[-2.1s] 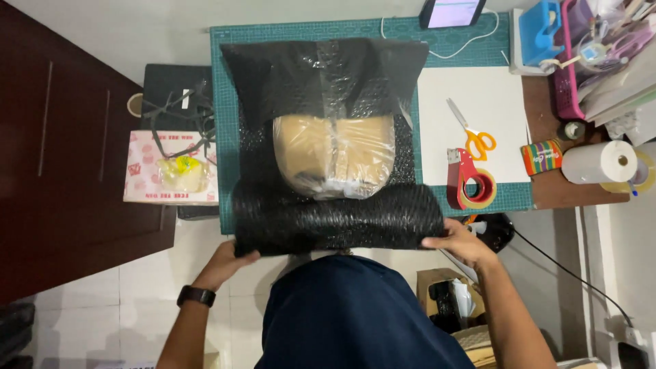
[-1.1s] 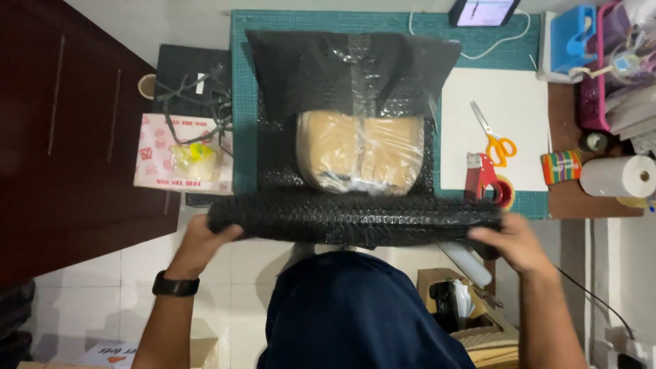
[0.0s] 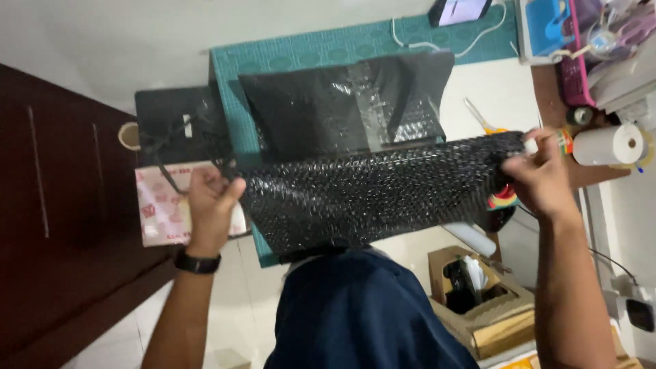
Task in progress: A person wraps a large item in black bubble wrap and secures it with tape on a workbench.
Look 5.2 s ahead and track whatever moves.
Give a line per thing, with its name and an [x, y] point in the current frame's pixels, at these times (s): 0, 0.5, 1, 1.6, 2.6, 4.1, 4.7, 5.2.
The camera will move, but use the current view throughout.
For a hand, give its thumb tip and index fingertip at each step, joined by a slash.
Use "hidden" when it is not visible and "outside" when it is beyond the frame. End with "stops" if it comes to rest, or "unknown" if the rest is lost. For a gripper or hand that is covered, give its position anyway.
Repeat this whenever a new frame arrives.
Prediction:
black bubble wrap sheet: [354, 159] [354, 157] [371, 151] [364, 148] [344, 162] [349, 163] [400, 119] [352, 156]
orange-handled scissors: [484, 123] [484, 123] [484, 123] [484, 123] [485, 129] [474, 119] [495, 106] [492, 102]
left hand: [241, 183]/[222, 178] [254, 164]/[234, 129] [255, 143]/[235, 123] [243, 134]/[227, 123] [233, 150]/[216, 136] [239, 151]/[224, 144] [386, 120]/[382, 104] [471, 160]/[467, 164]
right hand: [506, 161]/[528, 146] [510, 137]/[533, 124] [485, 105]/[501, 92] [453, 105]/[453, 102] [499, 139]/[497, 120] [486, 128]/[484, 100] [514, 109]/[503, 90] [510, 106]/[499, 85]

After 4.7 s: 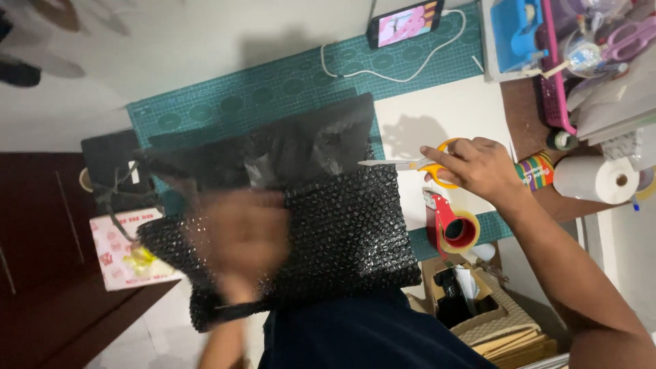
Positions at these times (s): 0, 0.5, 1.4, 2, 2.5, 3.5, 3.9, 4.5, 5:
black bubble wrap sheet: [282, 210] [283, 209] [291, 204] [293, 189] [284, 185] [296, 188] [254, 197] [271, 207] [272, 221]
black bubble wrap offcut: hidden hidden hidden hidden hidden hidden [246, 272] [271, 318] outside
orange-handled scissors: [420, 164] [416, 159] [365, 165] [310, 185] [209, 215] [65, 266] [315, 115] [406, 218] [406, 218]
left hand: [269, 210]/[253, 201] [409, 213]/[407, 215] [433, 209]/[430, 215] [451, 206]/[451, 209] [466, 203]/[469, 204] [466, 210]/[468, 213] [399, 231]/[394, 233] [281, 217]/[278, 219] [272, 238]/[277, 241]
right hand: [436, 174]/[425, 149] [434, 168]/[422, 142] [393, 160]/[370, 142] [345, 170]/[321, 157] [260, 186]/[239, 180] [170, 205]/[130, 204] [368, 99]/[340, 72] [456, 143]/[462, 128] [283, 185]/[287, 175]

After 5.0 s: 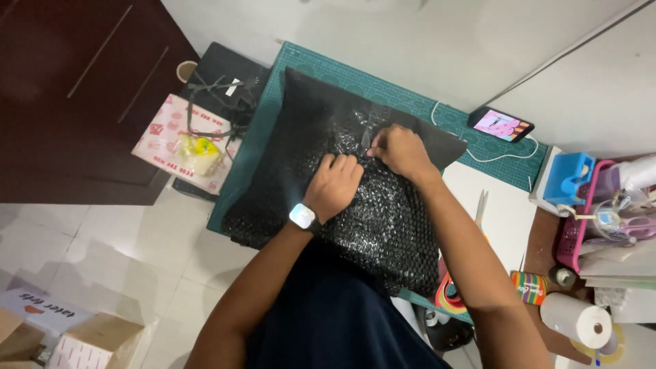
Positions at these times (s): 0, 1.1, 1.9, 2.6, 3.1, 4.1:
black bubble wrap sheet: [348, 169] [344, 172] [321, 147] [318, 144] [324, 140] [325, 149]
black bubble wrap offcut: [364, 225] [277, 253] stops
red tape dispenser with clear tape: [449, 294] [449, 294] [449, 294] [449, 294] [449, 294] [469, 237]
left hand: [358, 171]/[352, 180] [323, 210]/[295, 217] [358, 192]/[346, 153] [353, 185]/[351, 176] [376, 201]/[358, 177] [371, 225]/[361, 183]
right hand: [369, 154]/[377, 149] [370, 141]/[377, 139] [378, 210]/[378, 200] [370, 171]/[363, 163] [391, 187]/[381, 184] [471, 254]/[483, 235]

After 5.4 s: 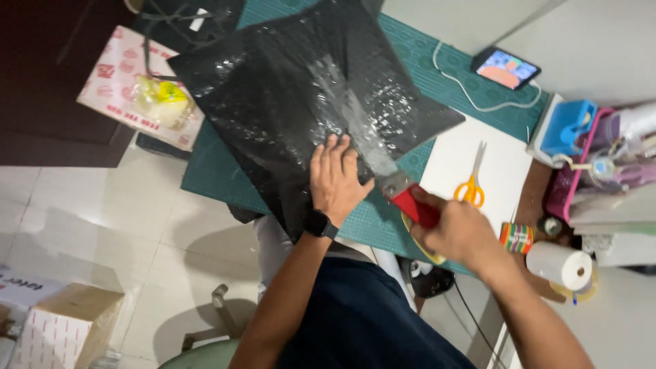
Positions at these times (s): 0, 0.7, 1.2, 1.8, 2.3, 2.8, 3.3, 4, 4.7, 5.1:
black bubble wrap sheet: [302, 103] [328, 98] [334, 97] [334, 96] [372, 100] [350, 125] [398, 110] [381, 102] [371, 110] [371, 105]
tan plastic-wrapped package: hidden hidden hidden hidden [371, 113] [351, 122] [390, 112] [388, 87] [381, 85] [375, 70]
red tape dispenser with clear tape: [418, 213] [438, 222] [447, 200] [452, 215] stops
left hand: [368, 169]/[354, 151] [387, 171]/[399, 132] [353, 103]/[351, 74] [323, 1]/[304, 21] outside [263, 84]/[267, 77] [316, 214]/[347, 169] [355, 94]/[346, 88] [364, 164]/[393, 146] [362, 151]/[391, 135]
right hand: [412, 228]/[415, 192] [410, 211]/[417, 205] [417, 214]/[432, 198] [389, 155]/[383, 150] [366, 216]/[390, 202] [440, 167]/[446, 163] [372, 241]/[396, 202] [398, 161]/[405, 156] [429, 151]/[445, 148] [438, 87]/[431, 83]

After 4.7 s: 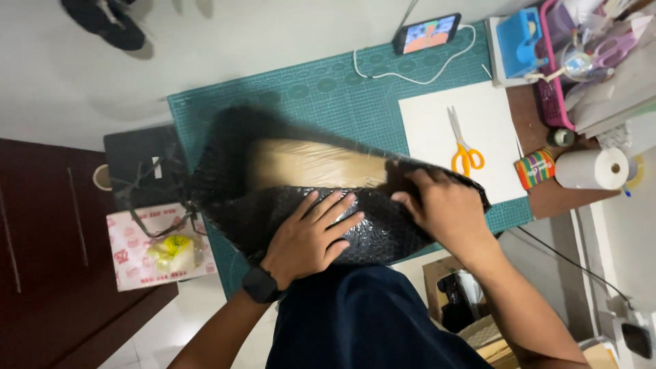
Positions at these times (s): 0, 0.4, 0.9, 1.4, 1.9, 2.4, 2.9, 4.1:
black bubble wrap sheet: [328, 195] [324, 196] [326, 201] [319, 205] [327, 206] [337, 206] [344, 207] [316, 219]
tan plastic-wrapped package: [323, 169] [309, 168] hidden hidden hidden hidden hidden hidden
red tape dispenser with clear tape: [455, 218] [455, 218] [455, 218] [455, 218] [455, 218] [455, 218] [455, 218] [411, 210]
left hand: [350, 243]/[364, 214] [342, 231]/[357, 204] [340, 226]/[334, 214] [337, 219]/[323, 212] [337, 227]/[335, 215] [362, 222]/[354, 199] [358, 220]/[354, 202] [362, 217]/[357, 203]
right hand: [397, 199]/[409, 183] [367, 151]/[360, 150] [359, 209]/[342, 194] [325, 252]/[345, 206] [346, 254]/[352, 208] [366, 243]/[359, 204] [517, 146]/[520, 142] [415, 204]/[414, 156]

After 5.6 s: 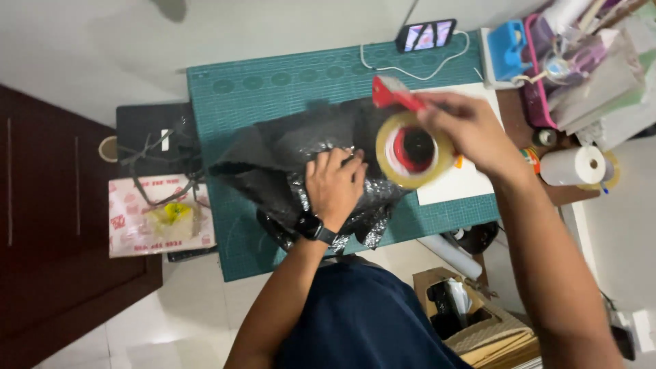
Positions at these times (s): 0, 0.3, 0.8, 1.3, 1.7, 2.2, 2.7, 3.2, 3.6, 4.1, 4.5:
black bubble wrap sheet: [323, 169] [320, 166] [321, 159] [340, 157] [344, 162] [335, 166] [326, 168] [314, 169] [344, 162] [347, 142] [376, 114]
red tape dispenser with clear tape: [412, 135] [382, 121] [374, 118] [403, 184] [395, 230] [400, 232] [397, 247] [430, 267] [458, 190] [440, 168] [478, 122]
left hand: [364, 164]/[362, 155] [362, 163]/[361, 152] [358, 160]/[357, 154] [363, 167]/[366, 162] [366, 167]/[366, 160] [400, 108]/[384, 92] [384, 104]/[362, 94] [357, 99]/[337, 99] [346, 117]/[312, 86] [392, 176]/[349, 139] [385, 149]/[352, 110]
right hand: [421, 114]/[413, 98] [363, 93]/[364, 95] [346, 91]/[365, 104] [401, 182]/[404, 164] [389, 250]/[402, 224] [389, 249]/[402, 223] [390, 265]/[399, 239] [421, 248]/[418, 247] [446, 206]/[448, 188] [416, 195]/[421, 178] [403, 142]/[423, 103]

